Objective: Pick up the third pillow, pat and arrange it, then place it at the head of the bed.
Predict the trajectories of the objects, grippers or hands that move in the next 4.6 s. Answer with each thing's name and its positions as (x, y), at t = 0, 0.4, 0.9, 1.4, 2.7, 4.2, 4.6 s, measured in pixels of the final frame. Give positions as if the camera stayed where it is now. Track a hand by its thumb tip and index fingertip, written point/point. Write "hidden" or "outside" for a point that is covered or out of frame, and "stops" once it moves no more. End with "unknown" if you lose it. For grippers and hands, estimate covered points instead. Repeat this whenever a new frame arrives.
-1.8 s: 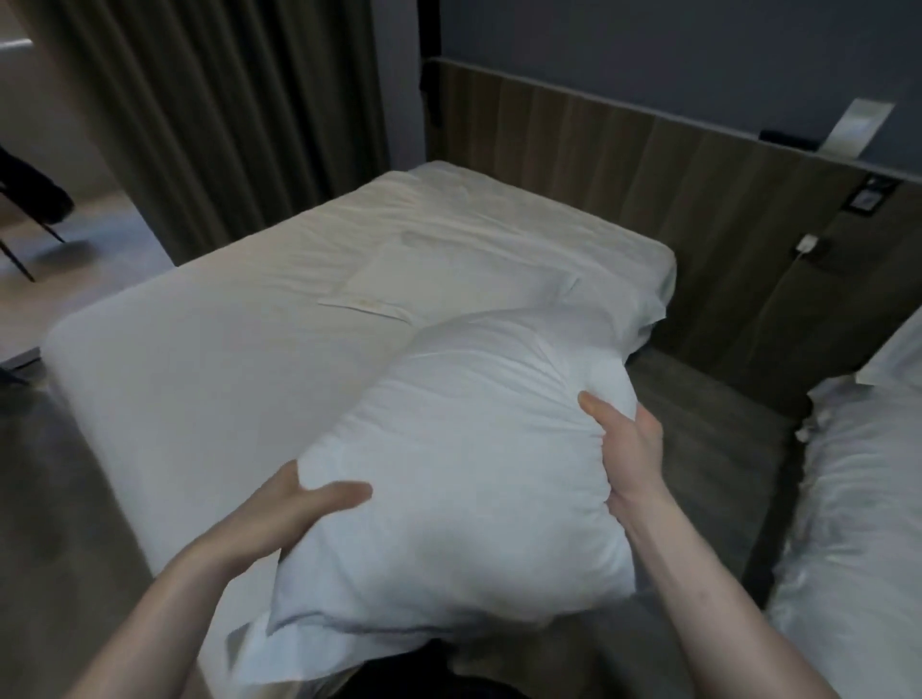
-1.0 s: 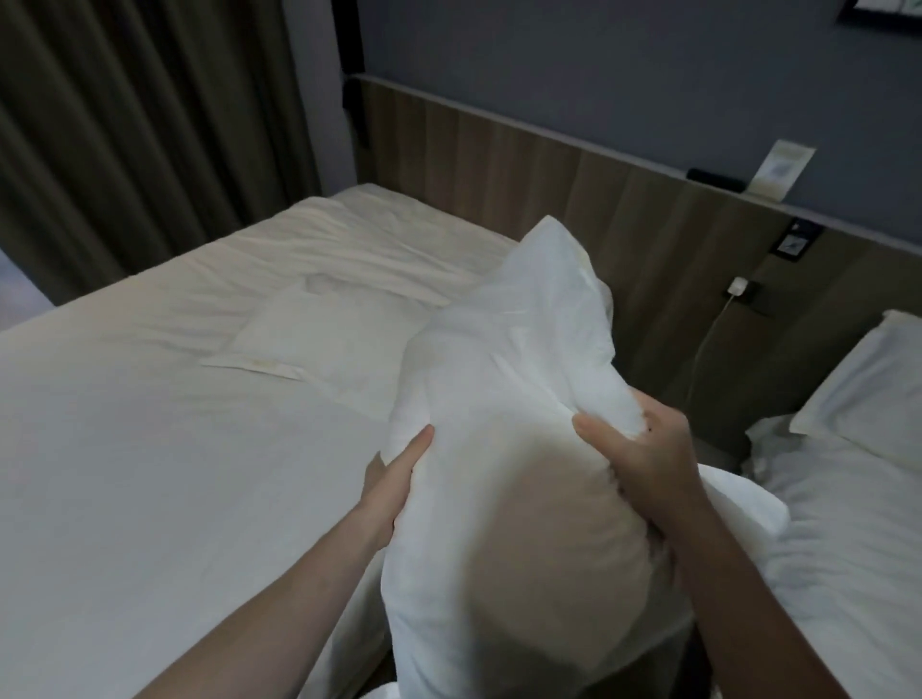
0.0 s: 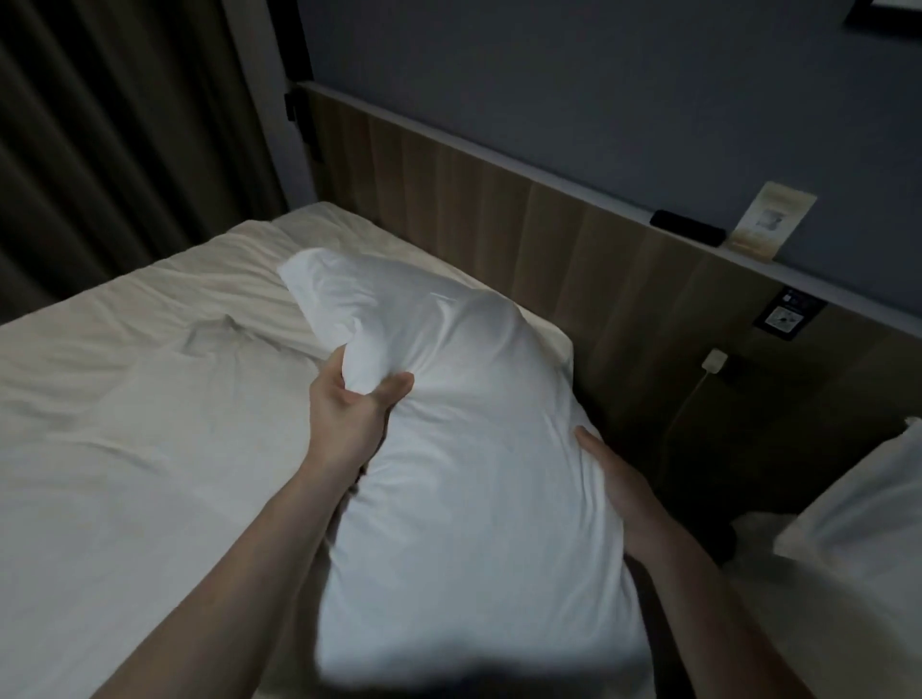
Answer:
white pillow: (475, 476) (496, 366) (549, 284) (556, 225) (511, 245) (526, 264) (526, 262)
left hand: (408, 378)/(388, 358) (435, 303)/(421, 291) (484, 259)/(466, 257) (503, 238)/(490, 249) (503, 244)/(480, 258) (522, 239)/(511, 258) (521, 241)/(520, 250)
right hand: (574, 422)/(580, 431) (576, 334)/(587, 317) (598, 241)/(607, 220) (581, 173)/(582, 158) (531, 234)/(525, 229) (581, 275)/(585, 275) (594, 280)/(598, 281)

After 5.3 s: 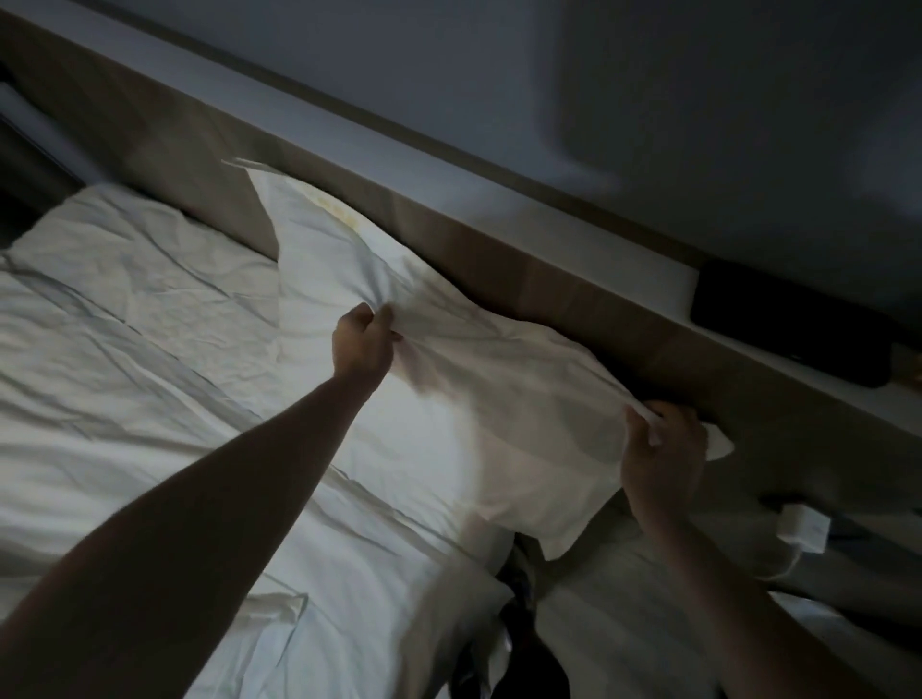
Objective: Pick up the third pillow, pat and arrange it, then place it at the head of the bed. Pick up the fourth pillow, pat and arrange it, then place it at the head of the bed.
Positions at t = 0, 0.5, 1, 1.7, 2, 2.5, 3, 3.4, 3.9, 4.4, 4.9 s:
white pillow: (439, 389) (441, 390) (451, 388) (451, 395) (448, 397) (462, 401) (467, 386) stops
left hand: (386, 311)/(388, 339) (396, 299)/(372, 330) (384, 313)/(375, 347) (389, 309)/(384, 327) (374, 308)/(372, 326) (388, 389)/(370, 349) (271, 646)/(269, 582) outside outside outside outside
right hand: (635, 416)/(639, 416) (580, 420)/(600, 388) (594, 395)/(586, 394) (548, 372)/(538, 370) (539, 366)/(529, 364) (512, 434)/(532, 383) (453, 609)/(467, 534) outside outside outside outside

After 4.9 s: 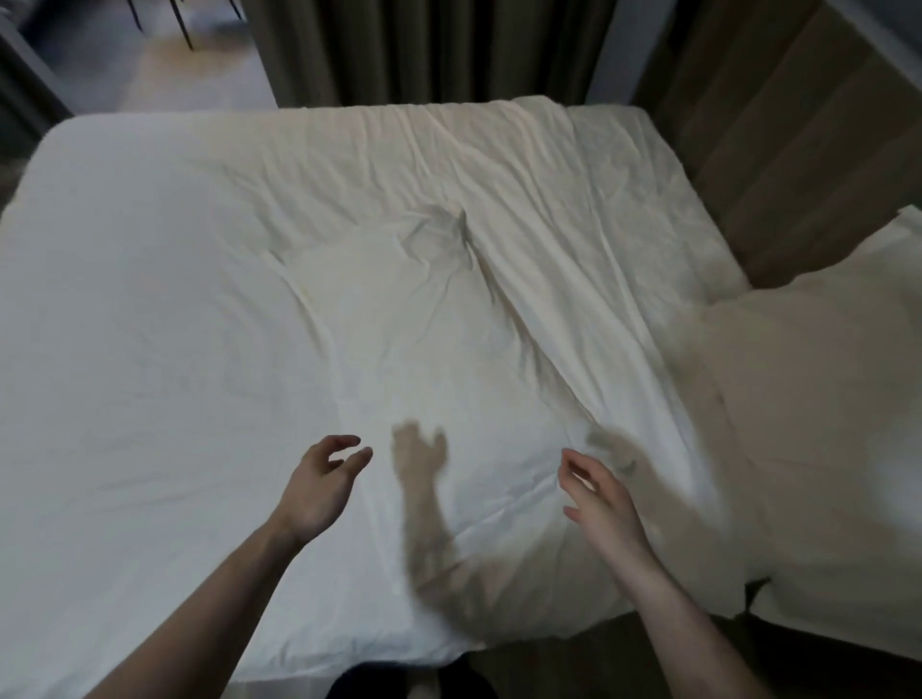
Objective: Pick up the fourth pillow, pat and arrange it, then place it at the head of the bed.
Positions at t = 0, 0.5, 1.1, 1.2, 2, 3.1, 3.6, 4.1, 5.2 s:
white pillow: (432, 375) (436, 388) (426, 404) (413, 435) outside outside outside outside outside
left hand: (368, 446)/(362, 438) (406, 409)/(364, 427) (364, 386)/(353, 387) (336, 402)/(327, 398) outside outside outside outside outside
right hand: (559, 471)/(559, 452) (536, 397)/(552, 388) (478, 387)/(489, 375) (465, 414)/(472, 402) outside outside outside outside outside

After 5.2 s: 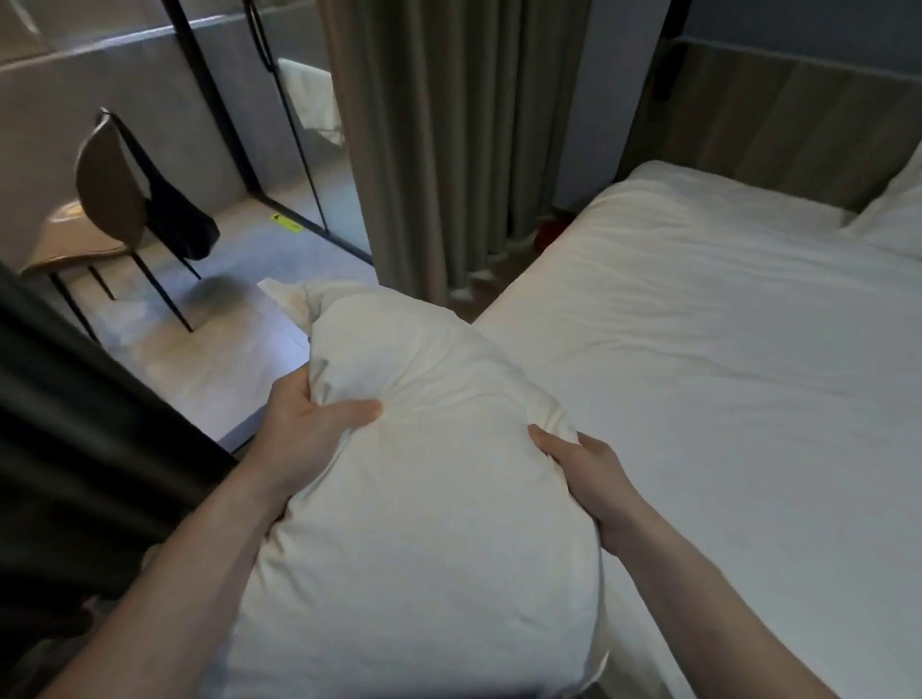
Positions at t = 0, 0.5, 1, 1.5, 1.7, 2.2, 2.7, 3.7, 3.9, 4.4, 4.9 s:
white pillow: (432, 497) (338, 300) (288, 238) (361, 186) (403, 153) (472, 115) (511, 101) (626, 75) (646, 74) (665, 81) (697, 87)
left hand: (379, 410)/(377, 381) (309, 237)/(308, 216) (287, 178)/(289, 161) (373, 129)/(379, 113) (412, 105)/(417, 86) (483, 76)/(486, 57) (522, 68)/(527, 52) (623, 55)/(615, 67) (646, 53)/(647, 55) (677, 61)/(682, 63) (664, 81)/(689, 84)
right hand: (532, 432)/(529, 437) (422, 276)/(435, 287) (363, 236)/(377, 251) (425, 190)/(435, 206) (463, 162)/(469, 169) (524, 116)/(532, 131) (559, 93)/(554, 126) (670, 69)/(673, 73) (671, 66)/(675, 66) (690, 62)/(698, 52) (712, 67)/(718, 60)

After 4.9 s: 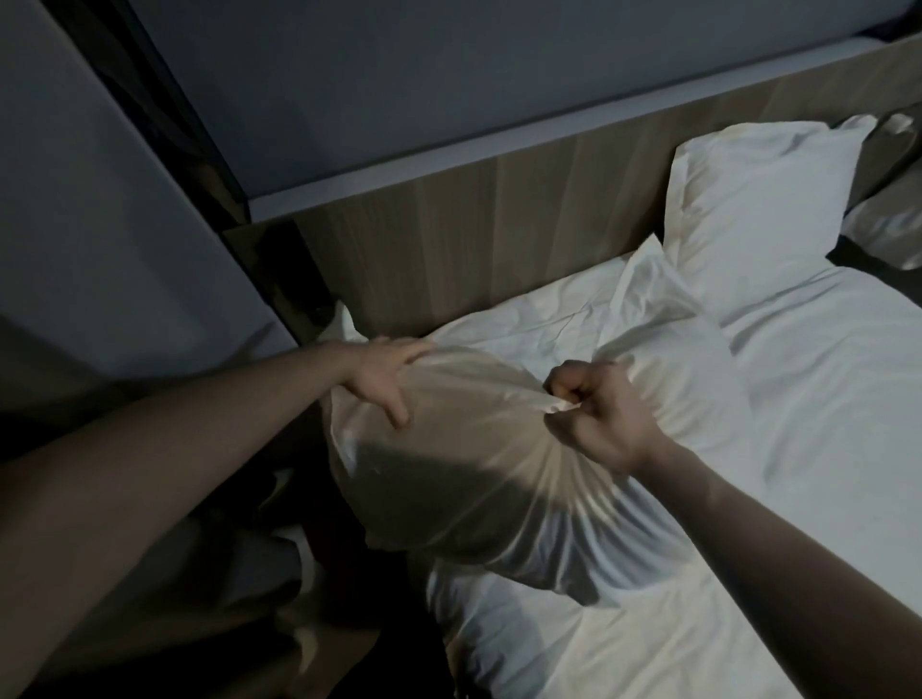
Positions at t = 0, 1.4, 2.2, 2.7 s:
white pillow: (540, 447) (525, 261) (526, 271) (524, 278)
left hand: (406, 428)/(428, 352) (495, 241)/(489, 232) (480, 258)/(464, 250) (467, 272)/(450, 251)
right hand: (562, 419)/(579, 412) (610, 184)/(611, 186) (609, 225)/(602, 221) (583, 254)/(590, 219)

